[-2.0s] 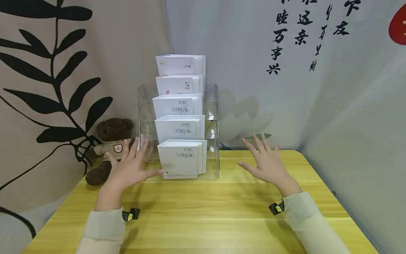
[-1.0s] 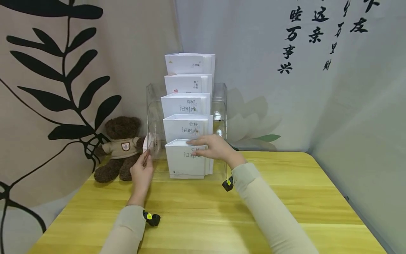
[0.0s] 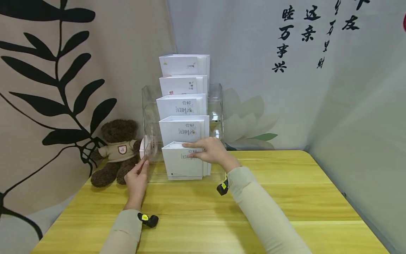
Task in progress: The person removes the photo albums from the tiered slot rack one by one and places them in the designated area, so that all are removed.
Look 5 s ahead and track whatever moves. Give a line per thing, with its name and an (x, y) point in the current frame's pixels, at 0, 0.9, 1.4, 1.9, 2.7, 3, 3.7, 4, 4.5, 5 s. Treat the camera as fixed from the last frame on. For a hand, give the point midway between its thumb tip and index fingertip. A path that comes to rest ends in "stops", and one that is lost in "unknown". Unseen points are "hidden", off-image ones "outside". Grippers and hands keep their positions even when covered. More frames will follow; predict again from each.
white photo album with Chinese title: (185, 162) (183, 162) (181, 150) (218, 135) (261, 153) (261, 158) (250, 168) (247, 169) (247, 168) (245, 166)
right hand: (182, 151) (185, 153) (187, 141) (230, 130) (275, 145) (274, 148) (262, 153) (258, 157) (255, 157) (251, 154)

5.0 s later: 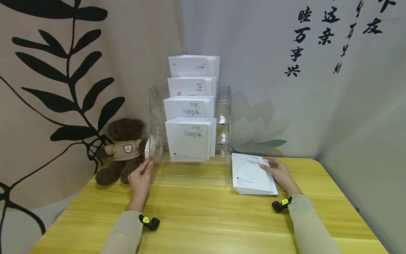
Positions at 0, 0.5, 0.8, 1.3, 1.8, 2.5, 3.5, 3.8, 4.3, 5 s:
white photo album with Chinese title: (190, 140) (190, 140) (190, 140) (190, 140) (190, 140) (183, 142) (182, 142) (176, 143) (166, 138) (196, 130)
right hand: (259, 160) (259, 163) (261, 159) (243, 135) (219, 124) (196, 129) (191, 131) (183, 133) (180, 131) (217, 122)

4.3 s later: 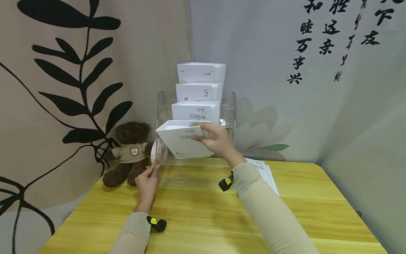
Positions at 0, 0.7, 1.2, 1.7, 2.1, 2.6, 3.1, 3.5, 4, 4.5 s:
white photo album with Chinese title: (188, 140) (217, 132) (253, 135) (279, 147) (295, 160) (301, 171) (304, 170) (308, 169) (296, 177) (292, 177)
right hand: (189, 134) (224, 126) (259, 130) (286, 142) (302, 155) (307, 163) (318, 166) (320, 161) (303, 167) (297, 168)

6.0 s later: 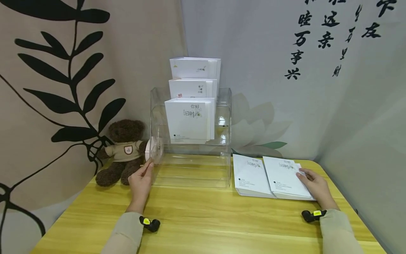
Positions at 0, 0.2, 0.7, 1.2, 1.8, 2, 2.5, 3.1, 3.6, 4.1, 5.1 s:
white photo album with Chinese title: (189, 121) (189, 121) (189, 121) (189, 121) (189, 121) (189, 121) (189, 121) (189, 121) (182, 121) (177, 112) (193, 155)
right hand: (294, 171) (293, 172) (293, 171) (292, 173) (245, 122) (217, 108) (197, 104) (191, 110) (180, 113) (181, 106) (204, 143)

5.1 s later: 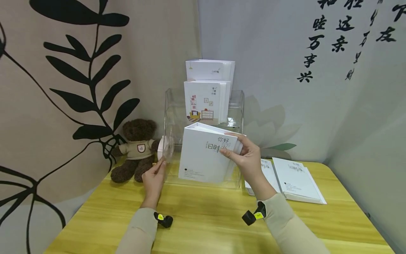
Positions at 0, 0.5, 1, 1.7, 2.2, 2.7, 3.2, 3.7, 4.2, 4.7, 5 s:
white photo album with Chinese title: (208, 155) (208, 190) (203, 214) (202, 220) stops
right hand: (219, 143) (219, 173) (212, 191) (211, 198) (212, 199) (212, 201) (212, 199) (220, 163) (218, 95) (215, 87) (210, 89)

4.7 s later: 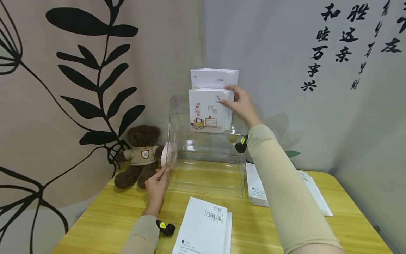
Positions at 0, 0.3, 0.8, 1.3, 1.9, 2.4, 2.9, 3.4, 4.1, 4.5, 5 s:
white photo album with living room illustration: (210, 110) (209, 111) (208, 111) (199, 112) (198, 110) (199, 108) (207, 115) (225, 136) (242, 181) (251, 217) (253, 226)
right hand: (219, 94) (214, 96) (213, 101) (200, 103) (199, 103) (204, 101) (215, 109) (236, 132) (255, 168) (263, 196) (264, 204)

